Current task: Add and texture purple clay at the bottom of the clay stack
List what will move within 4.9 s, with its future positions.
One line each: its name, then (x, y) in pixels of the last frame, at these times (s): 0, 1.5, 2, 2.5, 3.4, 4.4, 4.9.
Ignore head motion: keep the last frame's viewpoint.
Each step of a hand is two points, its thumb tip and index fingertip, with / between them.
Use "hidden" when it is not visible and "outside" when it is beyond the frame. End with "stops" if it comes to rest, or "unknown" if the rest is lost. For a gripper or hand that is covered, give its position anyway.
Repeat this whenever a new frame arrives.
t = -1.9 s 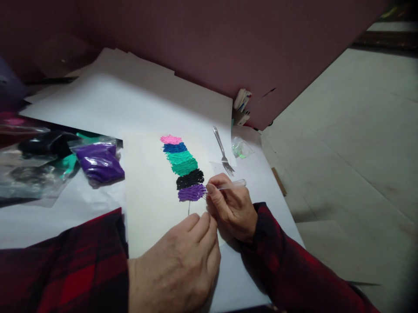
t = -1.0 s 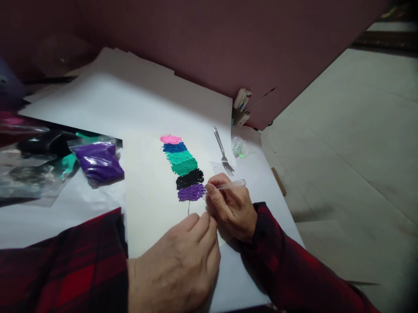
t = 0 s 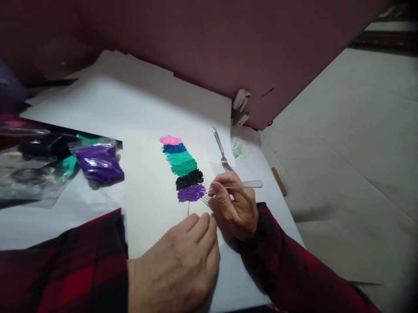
clear plastic fork: (230, 188) (177, 206) (160, 181) (163, 183) (164, 184) (170, 182) (168, 179)
left hand: (212, 250)/(217, 239) (197, 197)/(204, 201) (173, 171)/(170, 196) (177, 173)/(170, 199) (181, 174)/(173, 200) (184, 185)/(176, 201) (180, 182)/(172, 197)
right hand: (215, 185)/(211, 190) (210, 202)/(214, 186) (204, 190)/(206, 201) (204, 190)/(207, 201) (203, 190)/(206, 201) (195, 216)/(188, 211) (195, 216)/(188, 211)

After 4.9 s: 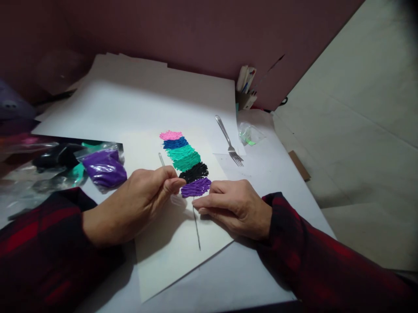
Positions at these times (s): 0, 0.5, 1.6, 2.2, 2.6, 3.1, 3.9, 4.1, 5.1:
clear plastic fork: (168, 177) (166, 179) (173, 181) (170, 179) (164, 175) (167, 176) (170, 173) (171, 175) (181, 174)
left hand: (180, 179)/(175, 195) (182, 179)/(180, 193) (184, 182)/(177, 194) (181, 178)/(173, 194) (178, 176)/(174, 191) (179, 178)/(174, 192) (182, 175)/(182, 186) (184, 175)/(185, 185) (187, 177)/(182, 191)

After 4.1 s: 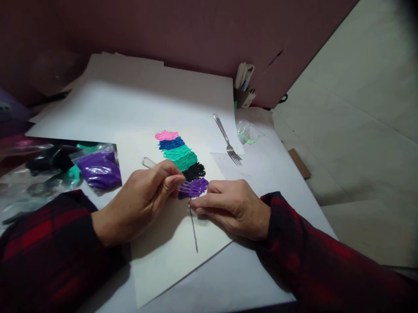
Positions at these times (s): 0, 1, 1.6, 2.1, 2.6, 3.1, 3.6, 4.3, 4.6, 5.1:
clear plastic fork: (167, 176) (177, 175) (173, 176) (161, 173) (169, 174) (172, 177) (172, 174) (170, 174) (163, 170) (169, 176)
left hand: (180, 176)/(181, 185) (183, 178)/(178, 192) (180, 178)/(176, 190) (173, 176)/(166, 192) (181, 174)/(179, 187) (184, 176)/(180, 191) (181, 175)/(177, 190) (181, 176)/(172, 191) (178, 172)/(175, 187) (182, 176)/(177, 192)

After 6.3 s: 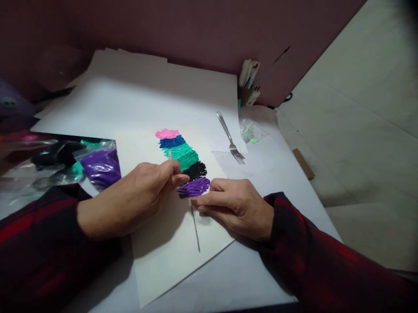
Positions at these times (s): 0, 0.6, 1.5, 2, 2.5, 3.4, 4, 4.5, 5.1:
clear plastic fork: (173, 172) (165, 166) (167, 173) (169, 175) (165, 173) (167, 178) (164, 175) (168, 177) (163, 173)

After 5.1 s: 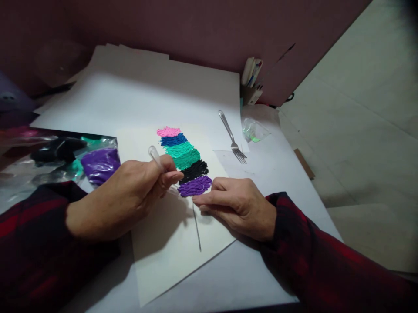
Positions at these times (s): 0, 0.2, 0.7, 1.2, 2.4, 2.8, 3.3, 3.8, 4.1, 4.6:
clear plastic fork: (163, 170) (165, 173) (167, 173) (166, 172) (170, 180) (174, 182) (172, 182) (169, 179) stops
left hand: (178, 173)/(173, 186) (180, 174)/(178, 186) (179, 176)/(171, 188) (177, 174)/(169, 188) (184, 182)/(184, 195) (187, 184)/(186, 196) (183, 183)/(179, 197) (182, 182)/(174, 197) (181, 181)/(173, 196) (179, 181)/(177, 195)

